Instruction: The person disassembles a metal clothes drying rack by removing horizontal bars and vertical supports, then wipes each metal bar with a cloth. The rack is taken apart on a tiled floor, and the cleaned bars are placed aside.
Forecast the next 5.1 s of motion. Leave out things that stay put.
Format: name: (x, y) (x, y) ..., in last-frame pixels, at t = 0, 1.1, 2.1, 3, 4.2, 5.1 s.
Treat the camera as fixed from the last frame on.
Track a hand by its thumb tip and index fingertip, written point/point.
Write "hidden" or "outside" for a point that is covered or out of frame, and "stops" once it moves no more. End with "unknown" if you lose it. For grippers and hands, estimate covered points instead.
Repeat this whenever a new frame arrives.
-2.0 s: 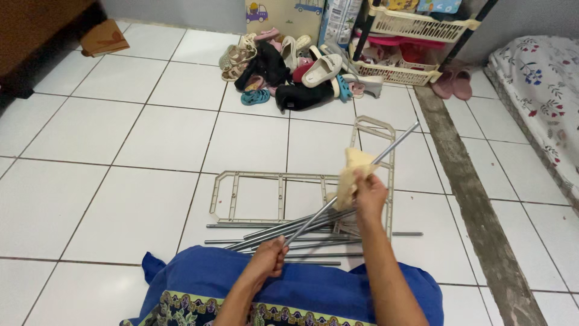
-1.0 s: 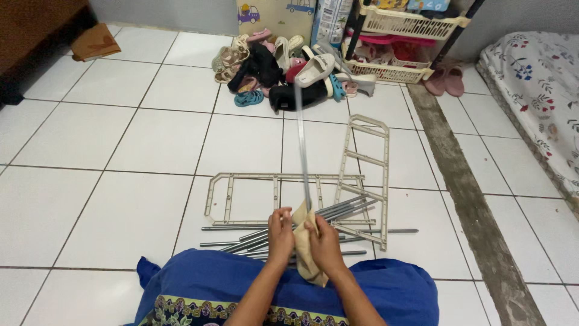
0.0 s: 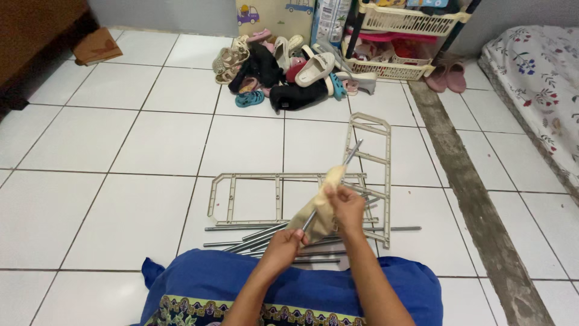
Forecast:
pale yellow cloth: (320, 205) (371, 207) (323, 198) (318, 221) (323, 209) (305, 228)
silver metal rod: (318, 206) (317, 220) (343, 181) (348, 183) (347, 174) (297, 170)
left hand: (301, 230)/(306, 245) (302, 234)/(303, 236) (316, 216)/(324, 230) (312, 229)/(308, 236) (312, 231)/(312, 240) (302, 203)/(301, 206)
right hand: (330, 189)/(332, 188) (407, 167)/(395, 180) (335, 187)/(334, 185) (328, 201)/(327, 200) (332, 196)/(333, 192) (308, 222)/(307, 229)

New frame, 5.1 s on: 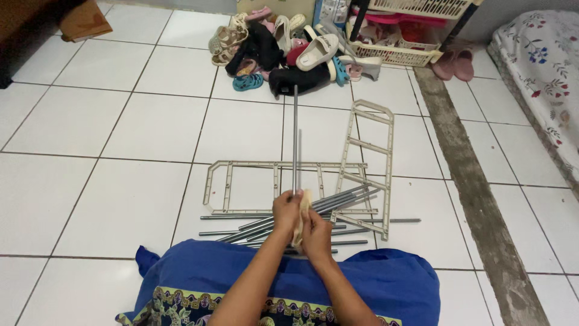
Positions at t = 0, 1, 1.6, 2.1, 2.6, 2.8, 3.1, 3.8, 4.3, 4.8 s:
pale yellow cloth: (303, 217) (303, 231) (300, 232) (296, 234) (295, 232) (296, 229) (295, 225) (286, 221) (350, 221) (355, 231)
silver metal rod: (296, 158) (244, 149) (247, 151) (212, 130) (193, 146) (234, 152) (246, 150) (228, 161) stops
cream plastic ladder-shaped rack frame: (279, 188) (279, 188) (275, 188) (275, 171) (284, 167) (284, 164) (283, 161) (271, 182) (300, 146) (387, 155)
left hand: (300, 191)/(300, 194) (253, 190)/(254, 191) (256, 195)/(256, 194) (232, 193)/(226, 183) (219, 199)/(207, 188) (237, 197)/(231, 187) (249, 197)/(241, 182) (289, 200)/(287, 187) (306, 152)/(302, 142) (314, 176)/(314, 171)
right hand: (307, 211)/(305, 218) (278, 215)/(289, 210) (276, 218)/(281, 209) (275, 197)/(279, 191) (279, 190)/(285, 185) (278, 188)/(283, 183) (274, 186)/(280, 182) (258, 176)/(263, 171) (340, 182)/(339, 178) (371, 185)/(377, 184)

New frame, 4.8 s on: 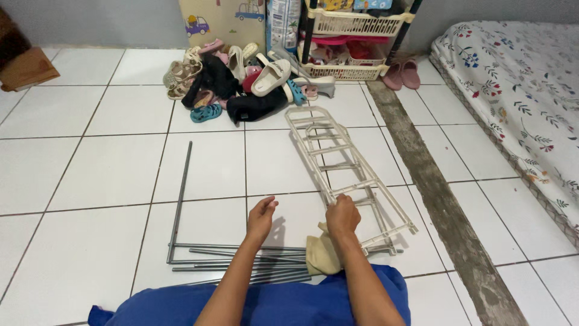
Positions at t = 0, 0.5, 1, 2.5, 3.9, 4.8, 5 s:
pale yellow cloth: (322, 253) (316, 253) (274, 238) (266, 206) (275, 201) (302, 202) (297, 209)
silver metal rod: (181, 201) (181, 201) (185, 185) (193, 193) stops
silver metal rod: hidden (236, 245) (236, 245) (252, 150) (284, 172) (271, 186) (266, 180)
cream plastic ladder-shaped rack frame: (344, 172) (342, 187) stops
left hand: (274, 203)/(275, 197) (244, 213)/(244, 208) (197, 237)/(193, 231) (253, 216)/(252, 208) (263, 235)/(270, 238) (239, 247)/(248, 257) (240, 243)/(249, 251)
right hand: (332, 204)/(338, 202) (321, 218)/(329, 213) (260, 212)/(259, 205) (280, 176)/(278, 173) (270, 202)/(276, 198) (329, 168)/(332, 163) (320, 177)/(314, 179)

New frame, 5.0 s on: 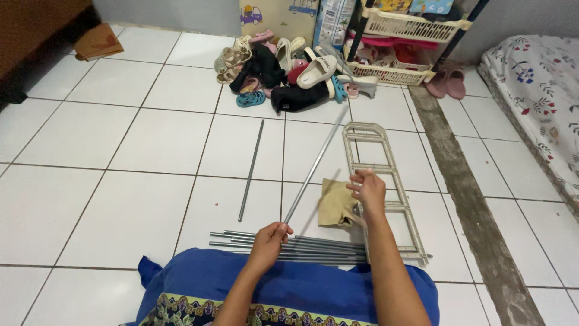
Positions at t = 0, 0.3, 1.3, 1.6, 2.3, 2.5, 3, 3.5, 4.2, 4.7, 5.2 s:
pale yellow cloth: (337, 203) (337, 199) (344, 199) (316, 215) (318, 205) (318, 205) (317, 199) (330, 190) (340, 193) (336, 199) (328, 206)
silver metal rod: (314, 170) (297, 164) (311, 172) (293, 147) (345, 170) (355, 170) (347, 181) (341, 199) (332, 196) (342, 198) (348, 186)
left hand: (284, 226)/(291, 235) (280, 220)/(287, 227) (290, 223)/(294, 223) (301, 206)/(302, 208) (318, 225)/(325, 229) (322, 220)/(329, 224) (310, 235)/(318, 241) (294, 242)/(301, 252) (295, 233)/(302, 243) (308, 236)/(314, 245) (319, 235)/(324, 246)
right hand: (366, 174)/(358, 175) (330, 224)/(327, 208) (360, 181)/(358, 183) (337, 192)/(329, 196) (330, 186)/(336, 188) (347, 174)/(349, 178) (352, 178)/(346, 178) (372, 173)/(368, 173) (354, 178)/(356, 182) (357, 186)/(360, 192) (346, 193)/(352, 197)

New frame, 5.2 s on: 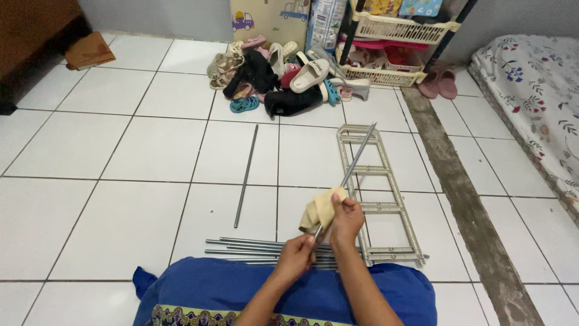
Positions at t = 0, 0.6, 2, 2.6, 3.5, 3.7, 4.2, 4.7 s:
pale yellow cloth: (321, 209) (319, 211) (296, 237) (312, 244) (304, 207) (323, 210) (324, 217) (322, 220)
silver metal rod: (340, 188) (345, 182) (243, 161) (244, 162) (333, 178) (334, 200) (330, 211) (327, 213)
left hand: (313, 238)/(318, 249) (310, 243)/(312, 260) (283, 194)/(287, 192) (274, 184)/(279, 176) (307, 220)/(314, 234) (306, 233)/(311, 246) (295, 241)/(297, 256) (290, 239)/(291, 247)
right hand: (339, 196)/(344, 199) (346, 183)/(349, 191) (302, 218)/(302, 212) (318, 221)/(312, 220) (311, 208)/(312, 202) (335, 190)/(336, 187) (353, 185)/(353, 181) (348, 193)/(348, 190)

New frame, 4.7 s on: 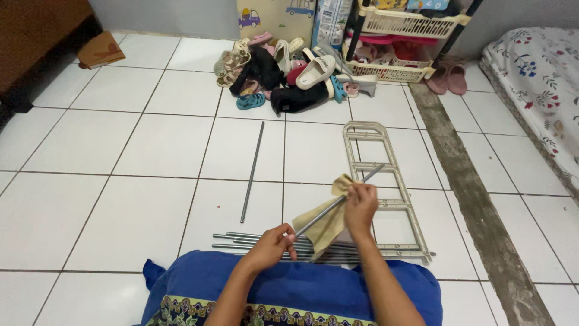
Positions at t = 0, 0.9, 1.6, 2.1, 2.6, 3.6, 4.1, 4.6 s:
pale yellow cloth: (326, 216) (328, 219) (330, 208) (346, 206) (345, 203) (339, 185) (341, 187) (335, 188)
silver metal rod: (330, 209) (324, 202) (328, 203) (324, 196) (326, 190) (335, 193) (334, 201) (324, 212)
left hand: (293, 235)/(294, 243) (294, 229)/(288, 227) (289, 224)/(285, 239) (300, 230)/(296, 237) (292, 220)/(294, 231) (303, 227)/(303, 233) (297, 230)/(301, 243) (299, 231)/(305, 245)
right hand: (352, 189)/(351, 186) (309, 216)/(308, 212) (336, 198)/(333, 196) (326, 195)/(325, 192) (319, 196)/(317, 192) (362, 165)/(359, 164) (375, 161)/(374, 160) (373, 162)/(373, 157)

